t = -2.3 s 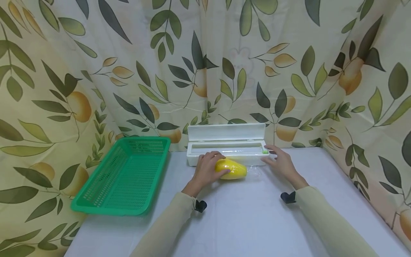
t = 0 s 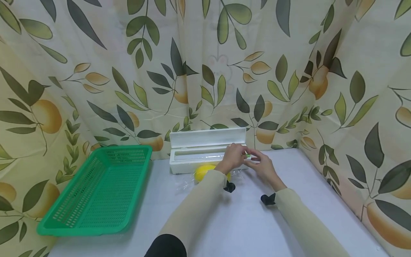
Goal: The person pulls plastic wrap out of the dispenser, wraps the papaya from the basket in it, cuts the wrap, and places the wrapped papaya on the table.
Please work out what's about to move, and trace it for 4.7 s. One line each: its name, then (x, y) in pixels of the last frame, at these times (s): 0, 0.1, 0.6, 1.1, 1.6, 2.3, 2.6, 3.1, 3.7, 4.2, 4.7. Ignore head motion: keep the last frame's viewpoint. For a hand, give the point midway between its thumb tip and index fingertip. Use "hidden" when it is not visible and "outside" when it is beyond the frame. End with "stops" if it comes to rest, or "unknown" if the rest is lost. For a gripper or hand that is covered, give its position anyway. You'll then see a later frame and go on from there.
green sliding cutter: (248, 156) (248, 156) (245, 155) (232, 156) (207, 158) (188, 160) (177, 160) (173, 160) (172, 159) hidden hidden
left hand: (255, 156) (255, 156) (252, 156) (240, 156) (217, 158) (196, 159) (186, 160) (180, 159) (181, 158) (185, 160) (185, 161)

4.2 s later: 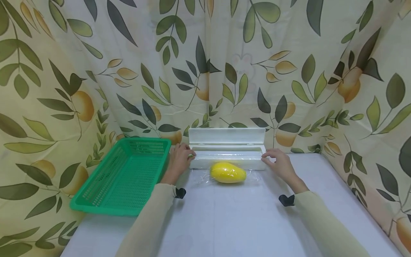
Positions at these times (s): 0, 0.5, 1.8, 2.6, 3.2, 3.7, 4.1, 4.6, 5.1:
clear plastic wrap sheet: (247, 172) (247, 171) (246, 178) (247, 181) (247, 187) (248, 192) stops
left hand: (202, 156) (202, 157) (202, 164) (203, 170) (199, 177) (201, 183) stops
right hand: (269, 158) (268, 158) (271, 160) (272, 173) (272, 180) (268, 188) (266, 186) (268, 185) (272, 178)

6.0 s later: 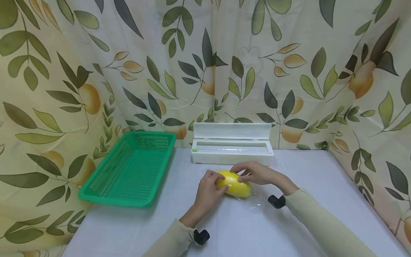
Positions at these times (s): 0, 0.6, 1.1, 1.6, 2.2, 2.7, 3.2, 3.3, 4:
clear plastic wrap sheet: (246, 193) (228, 204) (228, 204) (229, 202) (231, 201) (233, 189) stops
left hand: (233, 183) (231, 179) (231, 184) (226, 191) (230, 201) (232, 190) (235, 184) stops
right hand: (241, 177) (244, 183) (243, 187) (247, 198) (248, 207) (248, 189) (249, 182) (249, 184) (249, 186)

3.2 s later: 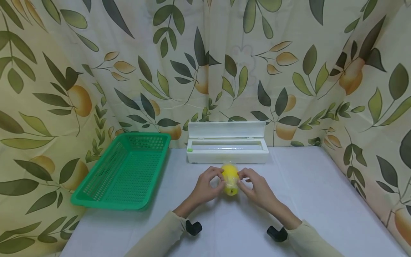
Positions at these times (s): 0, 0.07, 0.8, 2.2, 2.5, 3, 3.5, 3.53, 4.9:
left hand: (231, 183) (232, 183) (233, 185) (230, 181) (230, 179) (233, 176) (232, 173) stops

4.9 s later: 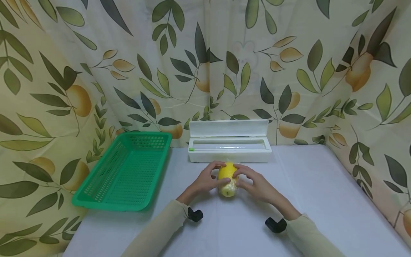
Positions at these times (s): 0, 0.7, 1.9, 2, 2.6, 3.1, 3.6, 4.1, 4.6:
clear plastic wrap sheet: (228, 185) (228, 184) (230, 186) (230, 186) (228, 184) (230, 181) (236, 191) (227, 192) (228, 191)
left hand: (235, 171) (234, 170) (235, 173) (235, 172) (239, 172) (240, 175) (235, 178) (230, 181) (230, 192)
right hand: (241, 181) (239, 180) (241, 180) (241, 180) (251, 169) (256, 168) (251, 175) (241, 189) (241, 194)

